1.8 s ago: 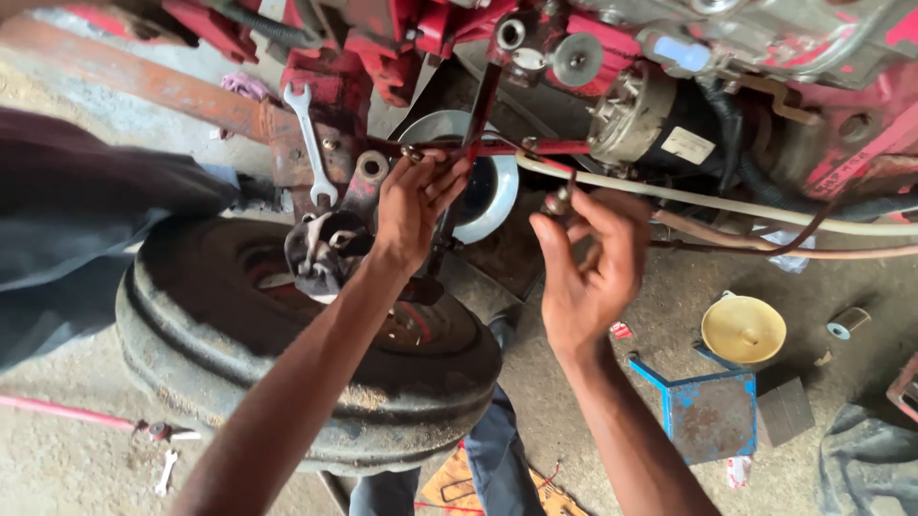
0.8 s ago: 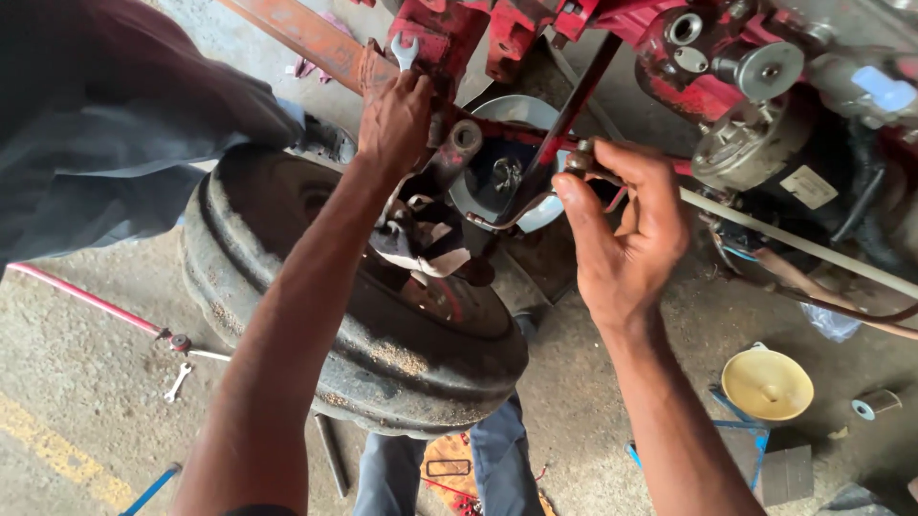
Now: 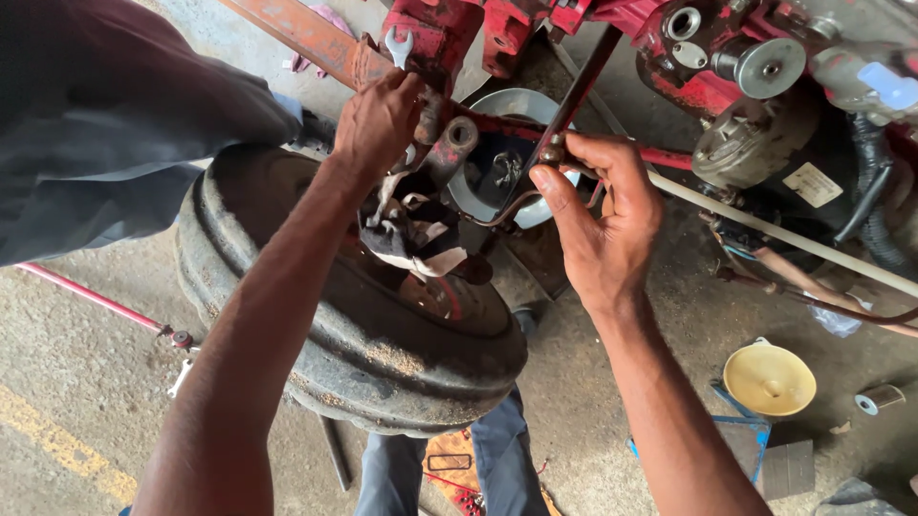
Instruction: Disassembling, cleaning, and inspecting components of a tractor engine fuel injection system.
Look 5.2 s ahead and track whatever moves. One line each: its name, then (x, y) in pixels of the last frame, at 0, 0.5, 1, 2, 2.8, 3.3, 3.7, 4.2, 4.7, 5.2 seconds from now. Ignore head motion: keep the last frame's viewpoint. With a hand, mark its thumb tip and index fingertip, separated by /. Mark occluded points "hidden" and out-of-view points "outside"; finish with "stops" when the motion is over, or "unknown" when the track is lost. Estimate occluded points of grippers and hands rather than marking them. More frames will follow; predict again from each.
bent metal fuel pipe with banjo fitting: (512, 208) (514, 215) (522, 234) (580, 252) (628, 202) (702, 142) (680, 152) (602, 71) (621, 47) (622, 40)
small sealing washer: hidden hidden (563, 136) (639, 132) hidden hidden hidden hidden hidden hidden
left hand: (418, 103)/(419, 82) (439, 108)/(457, 95) (546, 142)/(565, 119) (606, 160)/(626, 138) (655, 169)/(674, 133) (713, 169)/(747, 127) (528, 132)/(534, 114) (540, 86)/(548, 89) (549, 68)/(556, 63) (552, 60)/(560, 53)
right hand: (540, 174)/(564, 143) (540, 183)/(563, 149) (559, 201)/(589, 162) (616, 200)/(651, 169) (652, 193)/(689, 159) (770, 176)/(833, 161) (791, 162)/(835, 152) (758, 104)/(790, 77) (778, 97)/(796, 81) (777, 105)/(774, 97)

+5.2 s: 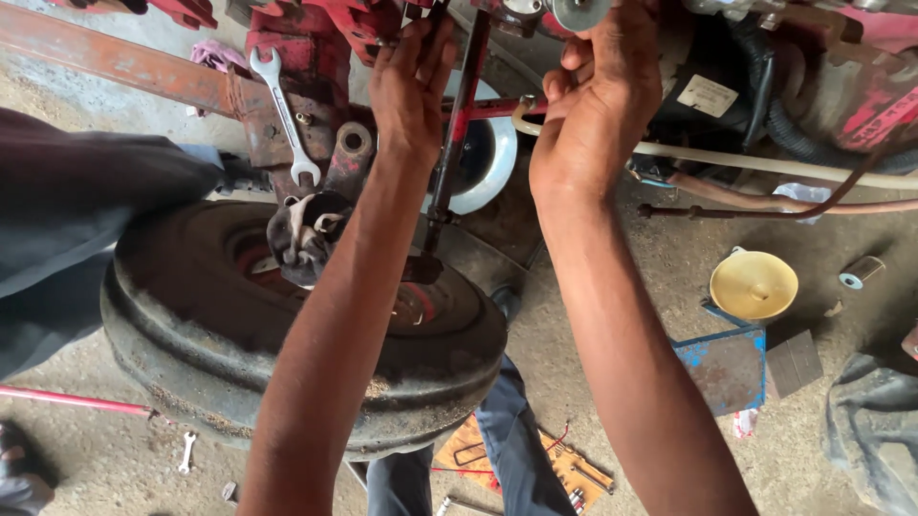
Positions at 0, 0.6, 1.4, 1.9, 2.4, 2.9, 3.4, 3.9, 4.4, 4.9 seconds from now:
left hand: (408, 33)/(416, 23) (400, 20)/(415, 8) (404, 25)/(404, 33) (407, 28)/(403, 40) (411, 33)/(403, 41) (397, 32)/(400, 30) (400, 23)/(406, 14) (421, 22)/(426, 19) (406, 19)/(416, 16) (406, 19)/(416, 16)
right hand: (610, 18)/(609, 11) (597, 18)/outside (599, 11)/outside (602, 13)/outside (604, 16)/outside (598, 9)/outside (597, 3)/outside (599, 9)/outside (597, 3)/outside outside

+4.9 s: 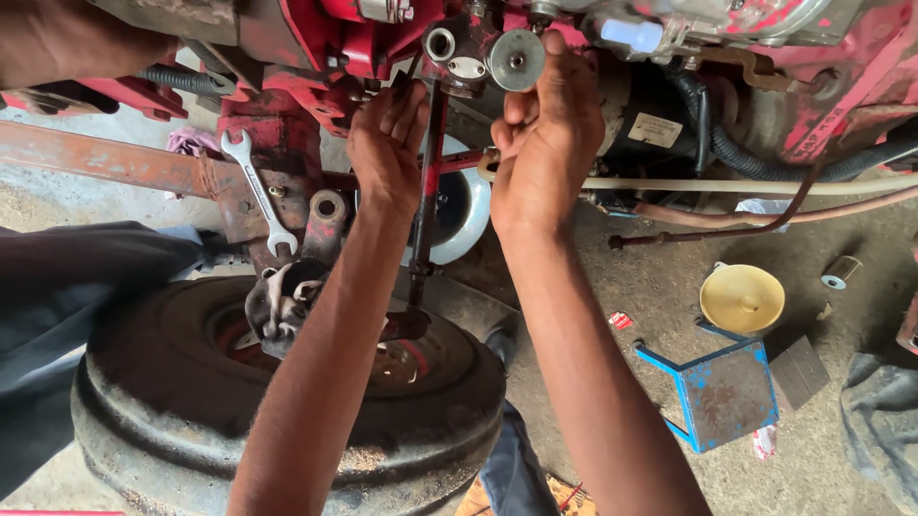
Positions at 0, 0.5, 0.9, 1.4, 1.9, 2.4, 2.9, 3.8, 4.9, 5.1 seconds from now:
left hand: (377, 95)/(385, 91) (378, 95)/(388, 88) (371, 93)/(388, 83) (381, 90)/(392, 83) (381, 99)/(397, 87) (402, 90)/(411, 82) (396, 90)/(413, 79) (393, 87)/(410, 78) (400, 85)/(417, 75) (401, 86)/(418, 76)
right hand: (560, 59)/(547, 41) (553, 59)/(547, 33) (565, 55)/(556, 48) (559, 43)/(568, 22) (567, 41)/(553, 30) (566, 39)/(547, 40) (570, 36)/(554, 31) (572, 39)/(554, 23) (557, 48)/(546, 33) (564, 42)/(546, 37)

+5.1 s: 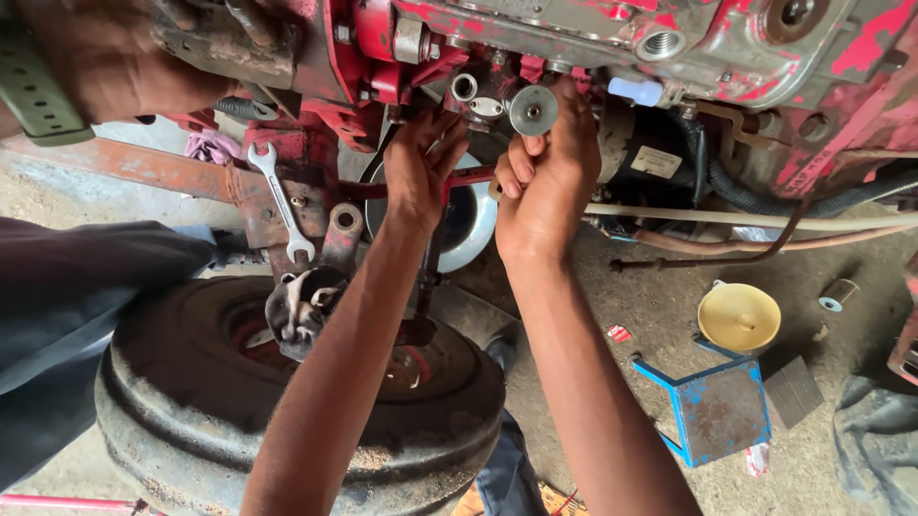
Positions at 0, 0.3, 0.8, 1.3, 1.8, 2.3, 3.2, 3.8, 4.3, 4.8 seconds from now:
black and white rag: (303, 308) (303, 308) (319, 315) (431, 371) (489, 370) (467, 355) stops
left hand: (419, 117)/(434, 107) (430, 148)/(452, 142) (302, 336)/(276, 298) (434, 402)/(419, 364) (515, 325)/(512, 336) (450, 277)/(450, 280) (440, 249)/(432, 244) (450, 248)/(447, 244) (441, 249)/(441, 247) (450, 252)/(451, 248)
right hand: (569, 99)/(553, 93) (565, 119)/(557, 94) (332, 345)/(349, 302) (446, 412)/(431, 391) (509, 284)/(503, 275) (456, 239)/(447, 230) (455, 240)/(452, 239) (452, 239)/(450, 237) (457, 248)/(452, 245) (456, 247)/(455, 243)

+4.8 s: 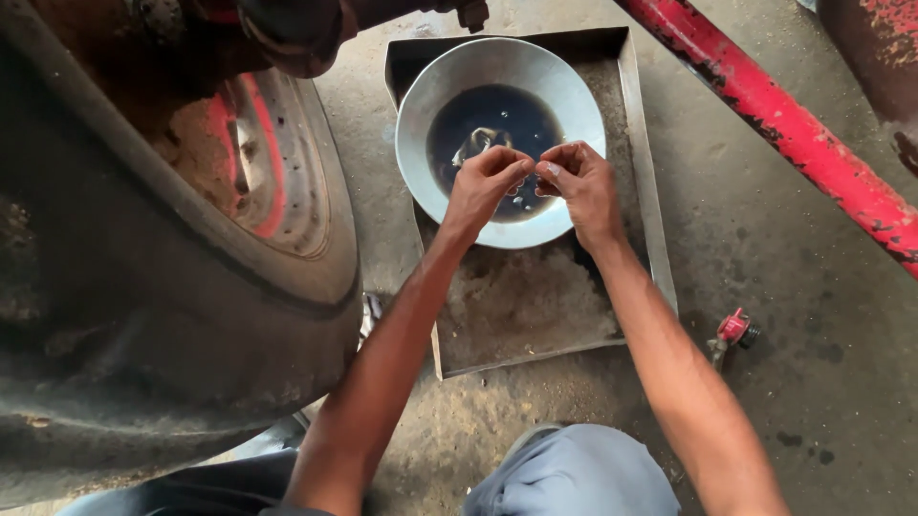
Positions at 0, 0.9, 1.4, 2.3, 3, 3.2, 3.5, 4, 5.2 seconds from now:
small sealing washers: (535, 166) (546, 149) (542, 154) hidden hidden hidden hidden hidden hidden
left hand: (525, 160)/(529, 163) (522, 149)/(536, 137) (534, 150)/(539, 149) (474, 212)/(476, 214) (490, 195)/(483, 196) (488, 192)/(484, 194) (487, 192)/(482, 188) (476, 150)/(475, 153) unknown
right hand: (543, 162)/(546, 157) (562, 141)/(564, 136) (550, 150)/(557, 142) (496, 221)/(490, 210) (533, 189)/(530, 148) (531, 194)/(534, 165) (533, 199)/(529, 181) (415, 336)/(412, 317) unknown

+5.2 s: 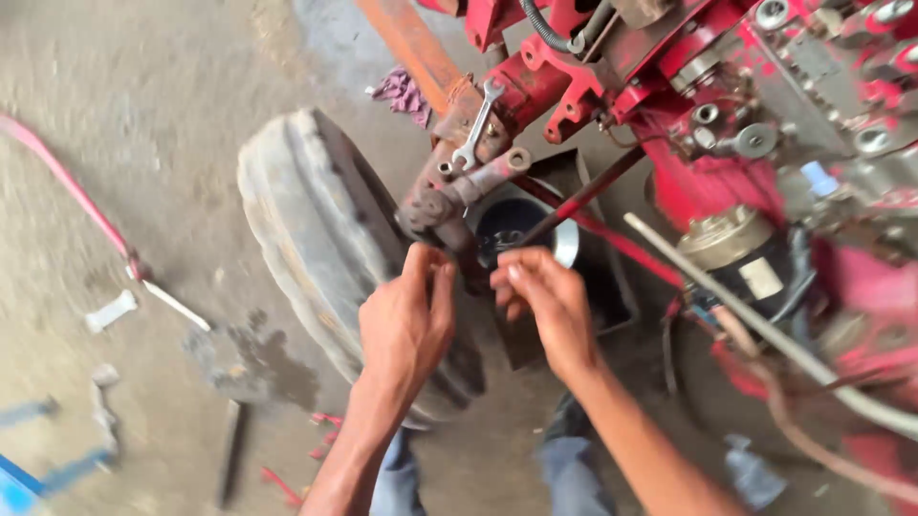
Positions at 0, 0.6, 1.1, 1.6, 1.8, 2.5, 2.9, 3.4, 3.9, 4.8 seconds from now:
bent metal fuel pipe with banjo fitting: (631, 143) (631, 143) (654, 120) (661, 122) (659, 134) (652, 162) (651, 168) stops
left hand: (447, 268)/(440, 265) (408, 172)/(409, 163) (608, 127)/(610, 107) (609, 123)/(605, 117) (613, 132)/(610, 125) (621, 132)/(624, 138) (628, 136)/(628, 141) (628, 137)/(630, 142) (613, 161)/(630, 153) (615, 151)/(624, 151)
right hand: (518, 268)/(506, 264) (499, 125)/(506, 122) (607, 165)/(606, 157) (609, 155)/(615, 149) (613, 155)/(618, 149) (620, 170)/(623, 168) stops

